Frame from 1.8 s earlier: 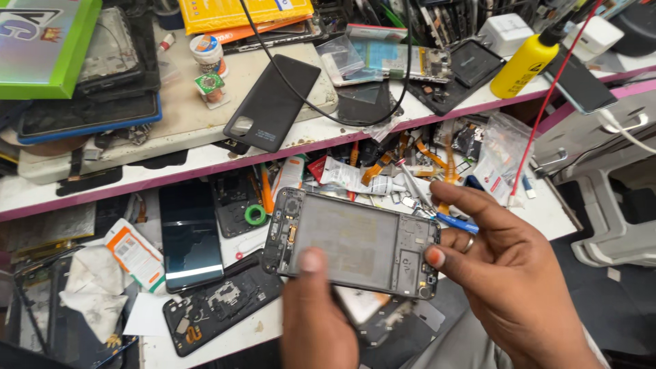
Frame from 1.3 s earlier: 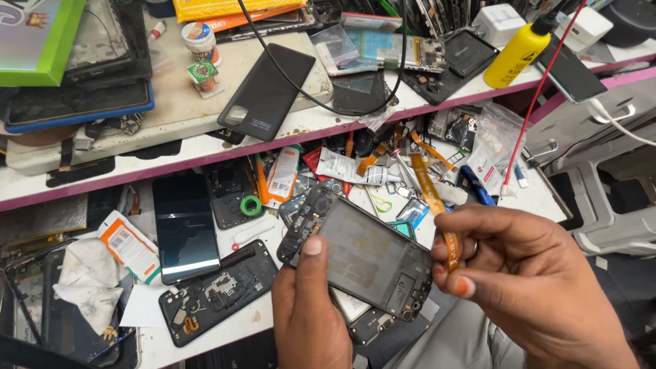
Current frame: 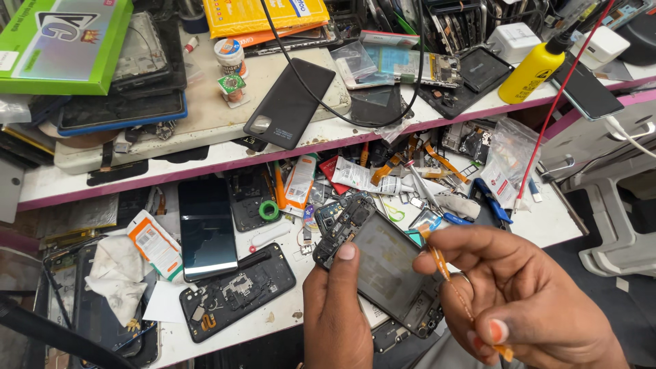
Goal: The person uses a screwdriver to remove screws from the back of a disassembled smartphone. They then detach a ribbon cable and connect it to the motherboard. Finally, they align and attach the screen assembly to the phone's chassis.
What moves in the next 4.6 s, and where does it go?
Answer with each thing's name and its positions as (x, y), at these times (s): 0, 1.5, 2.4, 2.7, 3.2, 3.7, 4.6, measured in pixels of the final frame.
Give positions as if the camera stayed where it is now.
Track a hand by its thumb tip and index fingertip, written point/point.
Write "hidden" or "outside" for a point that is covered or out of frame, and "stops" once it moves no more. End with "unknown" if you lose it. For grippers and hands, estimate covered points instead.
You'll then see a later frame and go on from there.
gray phone screen assembly: (381, 266) (399, 239) (420, 241) (420, 241) (426, 242) (441, 247) (440, 254)
phone chassis with battery and motherboard: (336, 220) (372, 227) (386, 227) (385, 226) (391, 224) (402, 229) (407, 245)
orange ribbon cable: (456, 290) (467, 286) (509, 255) (511, 250) (510, 250) (512, 253) (506, 254)
left hand: (342, 248)/(366, 244) (410, 271)/(423, 246) (431, 281)/(415, 225) (429, 283)/(413, 225) (443, 290)/(413, 228) (460, 299)/(414, 225) (439, 295)/(414, 230)
right hand: (487, 323)/(436, 238) (423, 262)/(427, 240) (453, 247)/(451, 228) (456, 247)/(456, 229) (452, 247)/(455, 231) (457, 254)/(460, 237) (451, 258)/(453, 248)

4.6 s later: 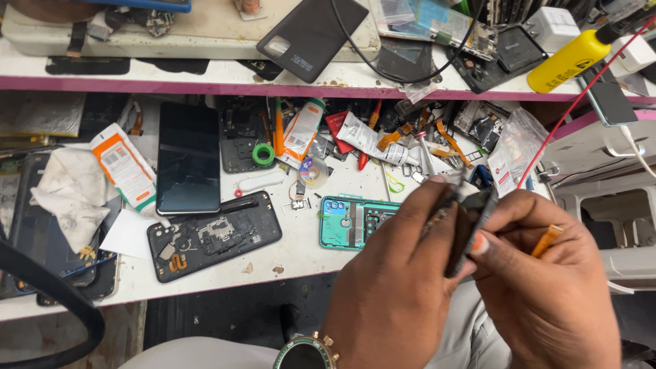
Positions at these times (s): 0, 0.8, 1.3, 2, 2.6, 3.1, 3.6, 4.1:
gray phone screen assembly: (472, 231) (384, 237) (353, 219) (410, 197) (472, 284) (471, 327) (457, 307) (427, 268)
phone chassis with battery and motherboard: (439, 215) (332, 172) (288, 143) (344, 209) (377, 225) (401, 242) (402, 221) (361, 196)
orange ribbon cable: (546, 241) (387, 232) (342, 209) (402, 206) (477, 310) (449, 350) (450, 327) (434, 292)
left hand: (463, 271)/(451, 200) (345, 201)/(377, 222) (284, 191)/(329, 194) (258, 204)/(358, 191) (357, 210)/(383, 224) (380, 223)/(391, 241) (429, 264)/(419, 252) (388, 218)/(379, 250)
right hand: (481, 236)/(484, 226) (443, 267)/(447, 236) (439, 266)/(436, 203) (514, 192)/(517, 164) (507, 201)/(507, 175) (502, 262)/(505, 231) (487, 237)/(484, 211) (485, 263)/(484, 241)

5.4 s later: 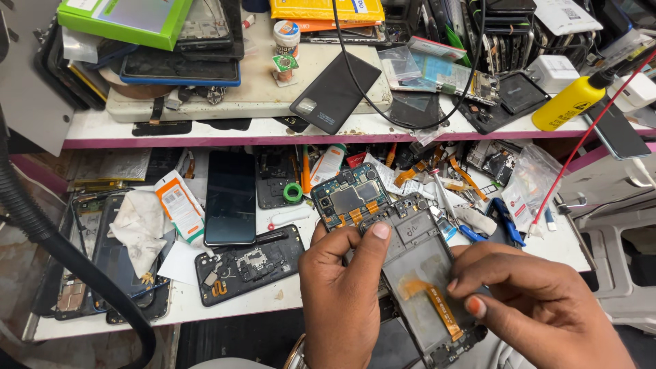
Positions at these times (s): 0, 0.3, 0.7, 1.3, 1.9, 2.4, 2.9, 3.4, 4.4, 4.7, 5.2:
gray phone screen assembly: (426, 281) (425, 281) (433, 289) (441, 291) (461, 312) (478, 316) (484, 316) (496, 334) outside outside outside
phone chassis with battery and motherboard: (356, 217) (359, 214) (371, 216) (380, 214) (378, 221) (384, 234) (382, 240) (376, 224) outside outside outside
orange ribbon cable: (439, 303) (438, 293) (454, 322) (465, 334) (520, 354) (549, 350) (544, 351) (543, 364) outside hidden hidden
left hand: (383, 228)/(376, 266) (385, 231)/(381, 266) (398, 236)/(399, 264) (408, 239)/(410, 268) (396, 238)/(412, 265) (342, 235)/(379, 233) (361, 237)/(331, 184) (385, 257)/(360, 181) outside/(436, 337) outside/(437, 336) outside/(438, 338)
right hand: (471, 305)/(465, 288) (445, 313)/(440, 267) (443, 305)/(447, 279) (462, 317)/(464, 302) (514, 327)/(508, 316) (538, 316)/(535, 300) (538, 320)/(534, 303) (531, 317)/(524, 304) outside outside outside

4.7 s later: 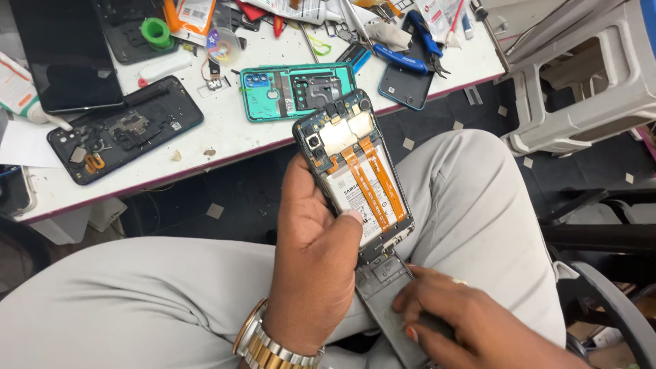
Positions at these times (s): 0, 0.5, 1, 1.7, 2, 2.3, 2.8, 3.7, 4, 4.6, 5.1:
phone chassis with battery and motherboard: (355, 176) (357, 180) (364, 182) (393, 197) (433, 197) (440, 198) (442, 201) (443, 205) (426, 186) (440, 181) (458, 174)
orange ribbon cable: hidden hidden hidden (454, 265) (452, 238) (462, 230) (453, 215) (452, 235) (445, 232) (452, 230) (461, 223)
left hand: (355, 219)/(339, 137) (358, 221)/(341, 141) (360, 228)/(344, 143) (382, 234)/(386, 153) (418, 229)/(430, 162) (430, 229)/(438, 166) (423, 231)/(437, 178) (423, 224)/(437, 172) (440, 209)/(426, 157) (447, 212)/(435, 164) (447, 200)/(439, 166)
right hand: (419, 334)/(412, 327) (435, 332)/(442, 324) (439, 320)/(444, 310) (468, 277)/(471, 260) (476, 258)/(473, 241) (484, 239)/(481, 220) (476, 234)/(479, 222) (481, 242)/(479, 236) (472, 243)/(473, 233) (467, 213)/(464, 198) (461, 201)/(475, 186)

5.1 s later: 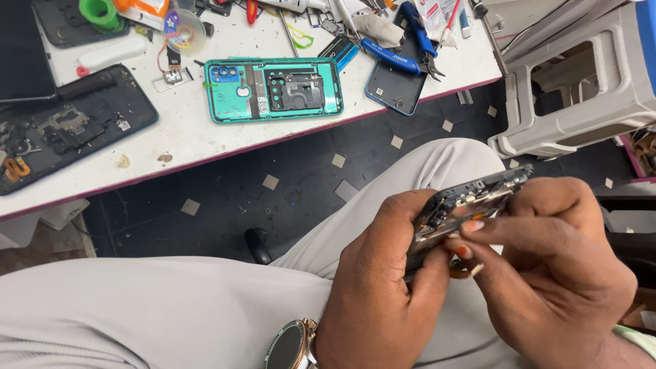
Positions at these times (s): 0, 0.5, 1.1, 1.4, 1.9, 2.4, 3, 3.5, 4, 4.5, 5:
phone chassis with battery and motherboard: (461, 210) (460, 214) (462, 211) (464, 209) (462, 206) (479, 215) (486, 217) (410, 197) (385, 200) (382, 210) (422, 222)
orange ribbon cable: (461, 272) (456, 269) (459, 266) (456, 266) (457, 268) (457, 275) (460, 279) (410, 217) (390, 242) (394, 268) (426, 292)
left hand: (447, 245)/(440, 203) (440, 246)/(434, 206) (444, 241)/(440, 203) (440, 244)/(442, 207) (439, 239)/(436, 207) (435, 244)/(444, 205) (440, 245)/(456, 212) (408, 225)/(397, 185) (385, 222)/(367, 181) (383, 233)/(371, 196) (403, 250)/(402, 214)
right hand: (460, 239)/(479, 225) (461, 235)/(528, 201) (462, 231)/(490, 184) (462, 228)/(466, 196) (468, 230)/(456, 190) (466, 238)/(455, 197) (472, 240)/(456, 201) (485, 226)/(459, 197) (438, 256)/(436, 238) (425, 267)/(416, 251) (426, 245)/(481, 170)

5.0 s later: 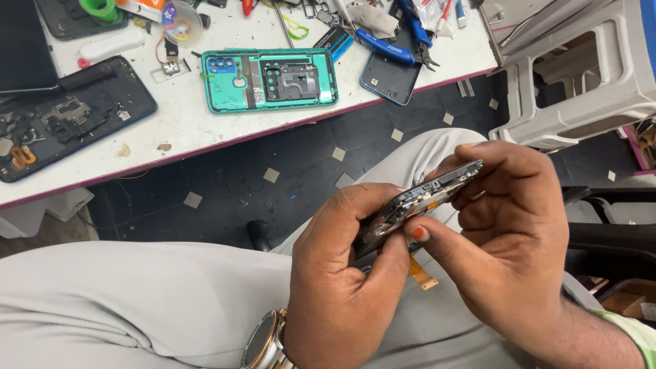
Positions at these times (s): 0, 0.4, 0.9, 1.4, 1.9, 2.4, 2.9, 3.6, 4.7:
phone chassis with battery and motherboard: (415, 205) (426, 205) (443, 210) (428, 205) (435, 208) (438, 206) (433, 207) (425, 187) (447, 185)
left hand: (397, 232)/(396, 196) (406, 234)/(407, 199) (412, 239)/(424, 202) (409, 239)/(415, 206) (409, 234)/(418, 206) (410, 233)/(418, 207) (410, 234)/(418, 203) (408, 229)/(409, 183) (412, 216)/(423, 176)
right hand: (419, 227)/(472, 154) (431, 224)/(453, 172) (438, 228)/(448, 191) (434, 228)/(440, 190) (433, 226)/(442, 191) (436, 227)/(445, 190) (435, 226)/(442, 189) (429, 209)/(429, 176) (442, 211)/(450, 167)

